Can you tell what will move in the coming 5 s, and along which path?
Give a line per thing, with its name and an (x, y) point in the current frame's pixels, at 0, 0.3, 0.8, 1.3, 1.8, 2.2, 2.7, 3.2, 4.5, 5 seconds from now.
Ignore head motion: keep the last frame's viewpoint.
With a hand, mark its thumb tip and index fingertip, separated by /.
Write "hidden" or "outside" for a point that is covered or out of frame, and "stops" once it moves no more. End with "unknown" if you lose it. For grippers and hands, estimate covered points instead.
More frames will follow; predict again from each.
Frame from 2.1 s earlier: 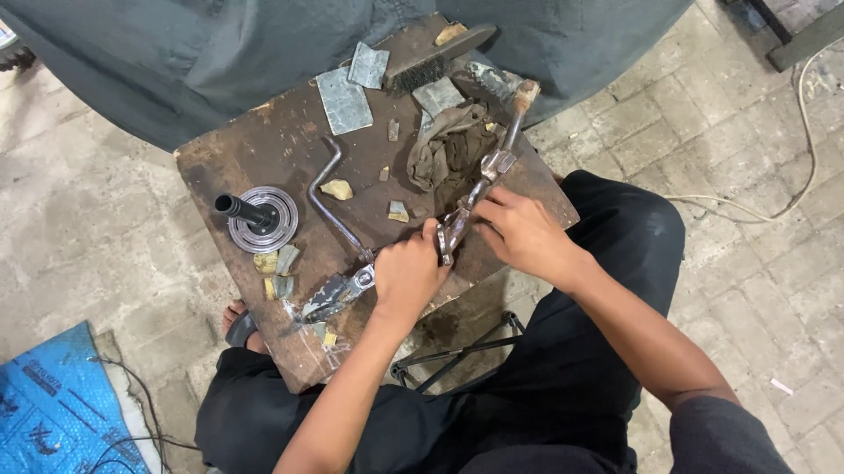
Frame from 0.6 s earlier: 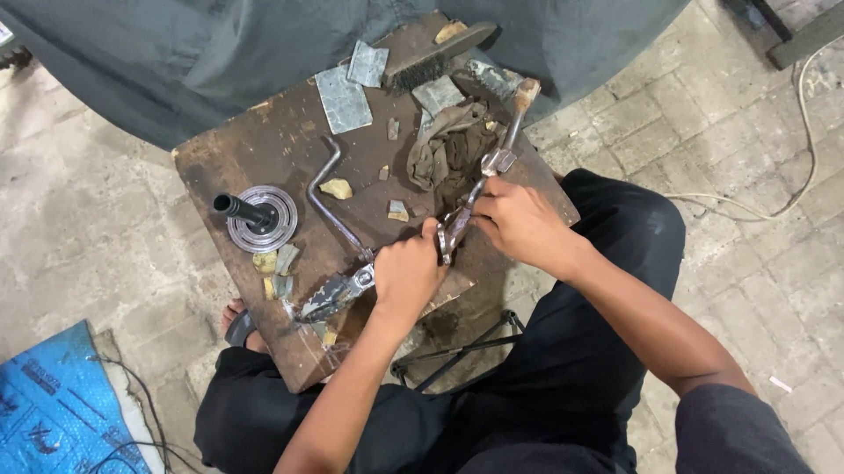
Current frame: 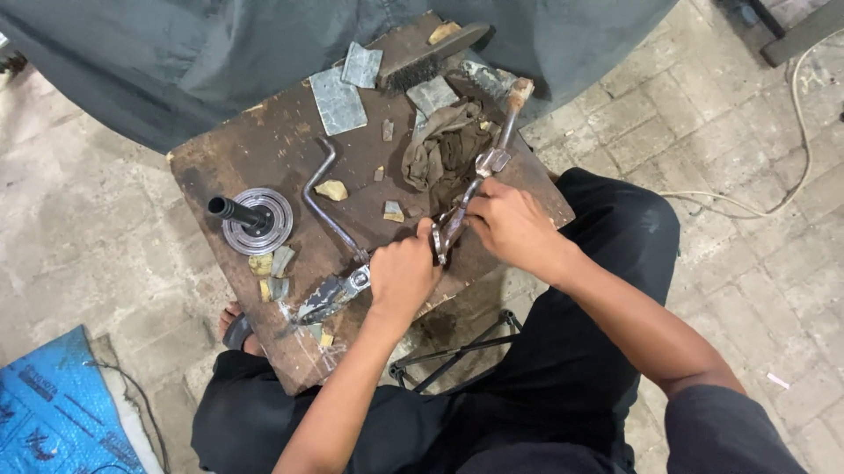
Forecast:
silver cutter blade: hidden hidden hidden hidden hidden hidden hidden (478, 228) (516, 211) (516, 211)
small dark sandpaper scrap: hidden hidden hidden hidden hidden hidden hidden hidden (504, 237) (463, 222)
right hand: (474, 220)/(472, 218) (471, 221)/(468, 218) (475, 222)/(471, 220) (472, 221)/(475, 220) (470, 222)/(471, 219) (471, 225)/(471, 223) (467, 228)/(467, 224) (469, 229)/(468, 224) (504, 239)/(495, 234) (464, 223)/(459, 222)

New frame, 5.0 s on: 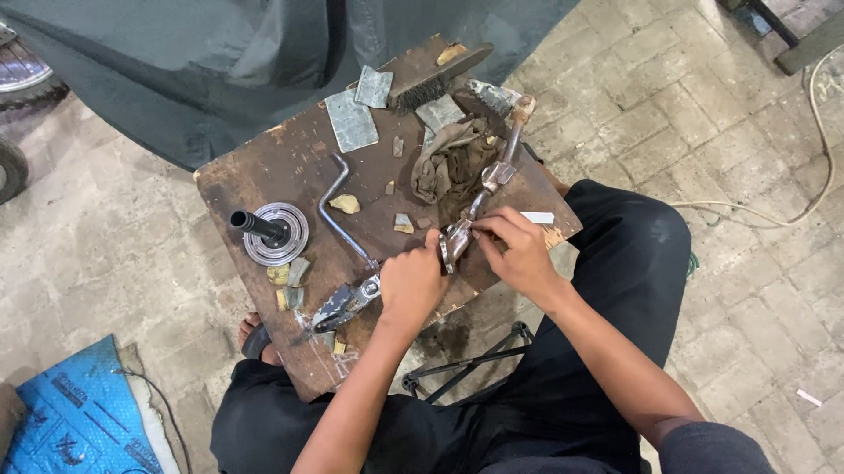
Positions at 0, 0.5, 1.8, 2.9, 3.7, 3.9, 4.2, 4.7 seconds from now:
small dark sandpaper scrap: (475, 229) (479, 242) (474, 247) (479, 230) (467, 247) (473, 236) (473, 235) (477, 228)
left hand: (439, 272)/(427, 241) (453, 275)/(432, 239) (460, 273)/(450, 216) (458, 264)/(441, 202) (446, 270)/(437, 229) (448, 269)/(437, 231) (449, 270)/(432, 237) (444, 271)/(428, 236)
right hand: (476, 230)/(471, 229) (484, 246)/(485, 243) (476, 246)/(481, 241) (479, 233)/(485, 226) (466, 249)/(468, 246) (471, 238)/(472, 235) (472, 236)/(472, 234) (477, 230)/(477, 229)

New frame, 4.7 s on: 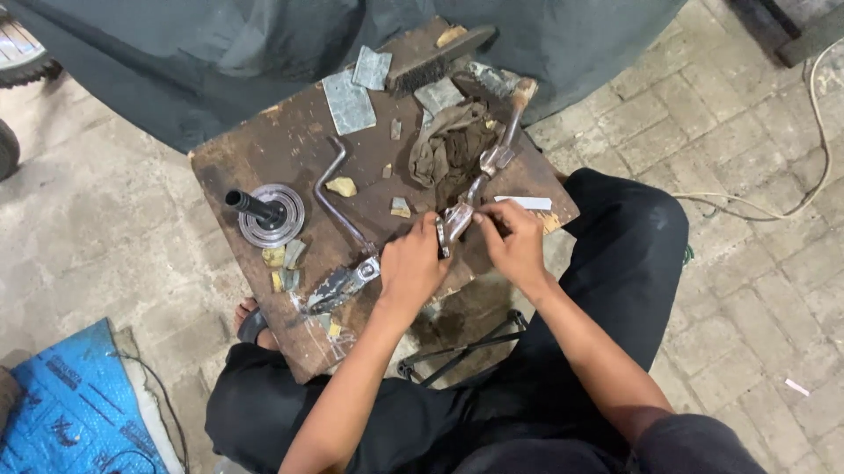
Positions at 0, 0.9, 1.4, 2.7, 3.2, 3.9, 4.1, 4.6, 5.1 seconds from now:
small dark sandpaper scrap: (477, 213) (477, 213) (469, 225) (474, 218) (464, 235) (457, 240) (474, 217) (459, 239) (473, 216)
right hand: (477, 215)/(477, 214) (477, 216)/(478, 215) (468, 230)/(468, 223) (476, 222)/(473, 219) (461, 235)/(461, 233) (454, 240)/(455, 238) (473, 216)/(475, 216) (454, 240)/(458, 240) (471, 219)/(471, 217)

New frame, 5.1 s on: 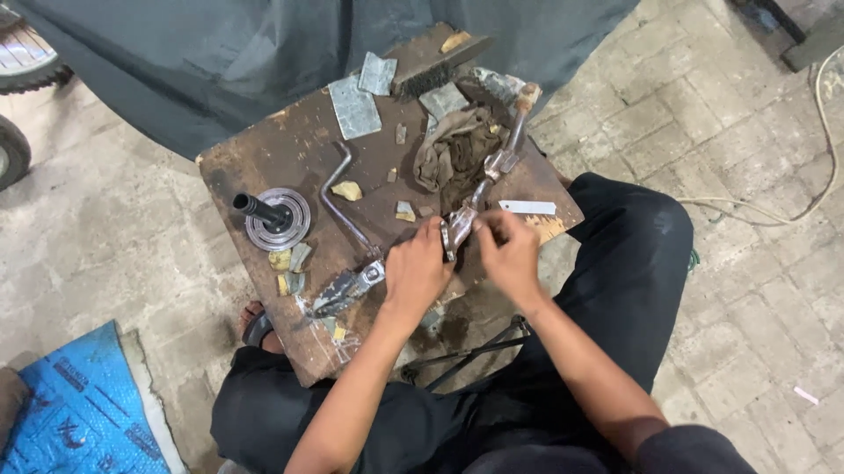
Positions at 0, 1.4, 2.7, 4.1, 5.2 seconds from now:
small dark sandpaper scrap: (477, 221) (464, 238) (477, 223) (475, 226) (468, 233)
right hand: (476, 224)/(475, 222) (462, 242)/(465, 241) (475, 229)/(474, 223) (476, 229)/(478, 227) (471, 234)/(476, 231)

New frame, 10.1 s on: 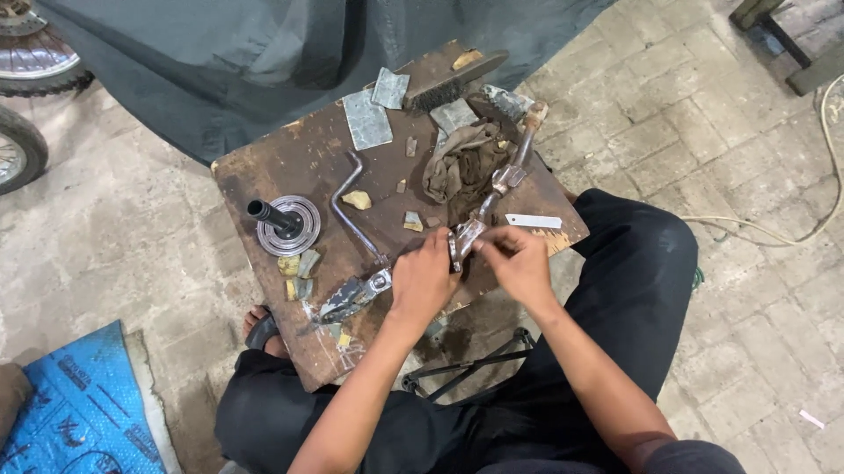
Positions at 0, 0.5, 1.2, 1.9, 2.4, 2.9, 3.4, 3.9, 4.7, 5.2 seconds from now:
right hand: (476, 245)/(479, 239) (473, 248)/(475, 242) (476, 247)/(480, 245) (476, 246)/(482, 239) (477, 236)/(488, 216) (476, 238)/(484, 221) stops

